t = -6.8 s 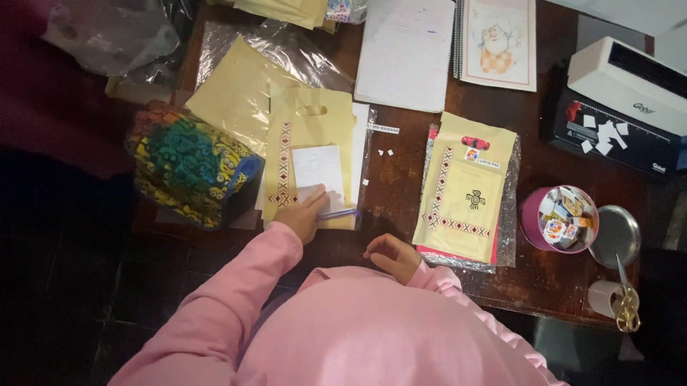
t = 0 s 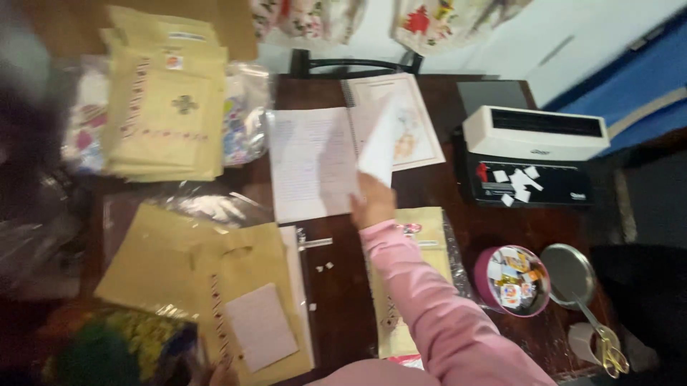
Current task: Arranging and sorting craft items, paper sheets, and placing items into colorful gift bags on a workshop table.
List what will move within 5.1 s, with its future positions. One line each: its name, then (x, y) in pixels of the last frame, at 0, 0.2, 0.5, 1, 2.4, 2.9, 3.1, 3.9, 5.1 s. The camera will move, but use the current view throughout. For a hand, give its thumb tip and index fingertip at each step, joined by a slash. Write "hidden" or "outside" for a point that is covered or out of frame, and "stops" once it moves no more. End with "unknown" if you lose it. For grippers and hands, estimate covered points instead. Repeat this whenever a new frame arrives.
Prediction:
bunch of ballpoint pens: hidden (202, 364) (199, 362) (275, 215) (319, 186) stops
white notebook page: (379, 145) (321, 150) (318, 162) stops
yellow gift bag with emblem and name label: (408, 273) (408, 273) (408, 273) (407, 275) (411, 287) (362, 302) (353, 308) outside outside
clear plastic pack of patterned gift bags: (455, 268) (455, 268) (455, 268) (455, 268) (455, 268) (455, 268) (433, 296) (466, 315) (412, 280)
right hand: (352, 194)/(358, 174) (295, 225)/(294, 199) (275, 243)/(274, 225) (417, 326)/(418, 320) (431, 323)/(440, 306) (473, 332)/(487, 312) (472, 332)/(482, 323) (533, 353)/(537, 350) (527, 249)/(534, 251)

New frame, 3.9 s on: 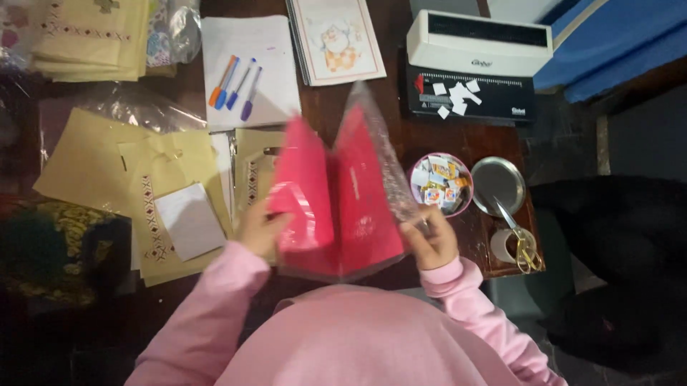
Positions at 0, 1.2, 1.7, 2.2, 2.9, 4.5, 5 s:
clear plastic pack of patterned gift bags: (337, 193) (312, 176) (308, 199) (310, 203) (307, 204) (237, 68) (143, 26)
left hand: (292, 217)/(289, 199) (206, 135)/(207, 130) (221, 170)/(234, 163) (367, 246)/(366, 241) (370, 251)/(370, 246) outside/(142, 1) outside
right hand: (403, 232)/(408, 230) (431, 152)/(433, 152) (401, 194)/(401, 182) (395, 232)/(402, 230) (377, 208)/(383, 204) unknown

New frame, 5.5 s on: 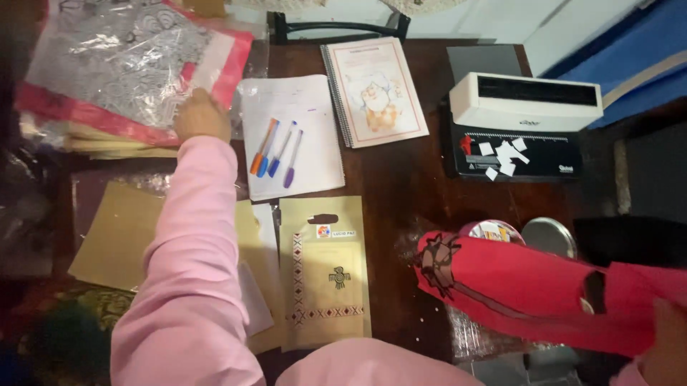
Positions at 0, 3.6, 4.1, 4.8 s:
clear plastic pack of patterned gift bags: (134, 66) (167, 101) stops
red gift bag with printed bow: hidden hidden (296, 325) (312, 273)
printed white sheets in clear sleeve: (267, 247) (292, 216) (458, 245) (454, 305)

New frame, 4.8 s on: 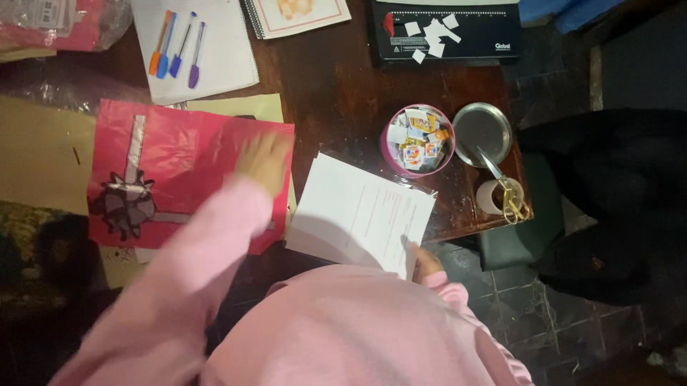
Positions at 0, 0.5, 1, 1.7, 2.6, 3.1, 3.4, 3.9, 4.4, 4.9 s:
red gift bag with printed bow: (188, 174) (191, 175) (196, 182) (194, 182) (193, 181) (181, 185) (190, 189) (181, 187) (217, 197) (225, 198)
printed white sheets in clear sleeve: (362, 217) (358, 217) (391, 232) (381, 234) (357, 250) (343, 250) (346, 246) (363, 228) (357, 229) (351, 214)
left hand: (280, 166)/(288, 149) (270, 245)/(266, 227) (270, 246)/(261, 247) (268, 254)/(267, 248) (256, 256)/(260, 244) (241, 261)/(240, 244) (250, 264)/(247, 245) (242, 263)/(234, 244) (277, 266)/(265, 250) (294, 271)/(278, 253)
right hand: (408, 251)/(399, 246) (404, 246)/(401, 241) (434, 267)/(430, 255) (424, 252)/(424, 250) (406, 257)/(403, 245) (392, 252)/(386, 236) (391, 246)/(385, 227) (415, 221)/(406, 204) (405, 215)/(395, 201) (398, 206)/(392, 190)

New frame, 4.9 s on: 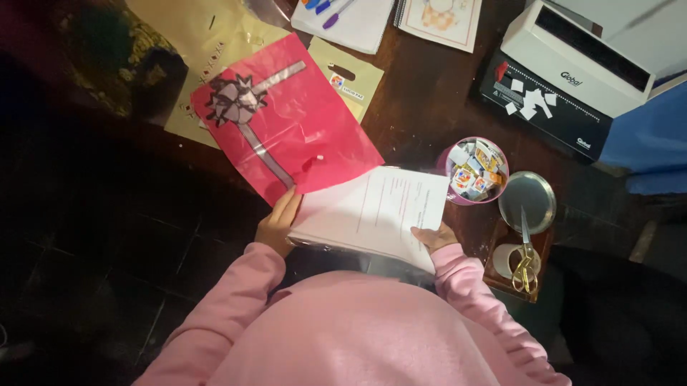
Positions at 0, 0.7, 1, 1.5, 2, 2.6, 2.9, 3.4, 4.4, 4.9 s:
yellow gift bag with emblem and name label: (348, 78) (348, 78) (348, 78) (348, 78) (348, 78) (348, 78) (312, 64) (340, 81) (422, 151) (409, 194)
red gift bag with printed bow: (288, 120) (294, 131) (294, 140) (316, 146) (283, 133) (263, 134) (261, 132) (273, 125) (287, 129) (292, 135)
printed white sheets in clear sleeve: (370, 212) (384, 202) (380, 197) hidden hidden hidden hidden hidden hidden hidden
left hand: (300, 217)/(298, 192) (318, 226)/(330, 201) (331, 236)/(348, 212) (341, 259)/(361, 222) (312, 234)/(328, 201) (300, 233)/(314, 200) (299, 238)/(318, 205) (300, 232)/(315, 199) (329, 212)/(330, 200) (314, 205)/(322, 188)
right hand: (416, 229)/(418, 214) (395, 221)/(407, 207) (374, 209)/(381, 200) (359, 193)/(361, 184) (330, 181)/(331, 172) (347, 98)/(350, 91) (324, 64)/(337, 39) (367, 74)/(375, 72) (451, 156)/(468, 148) (426, 218)/(449, 213)

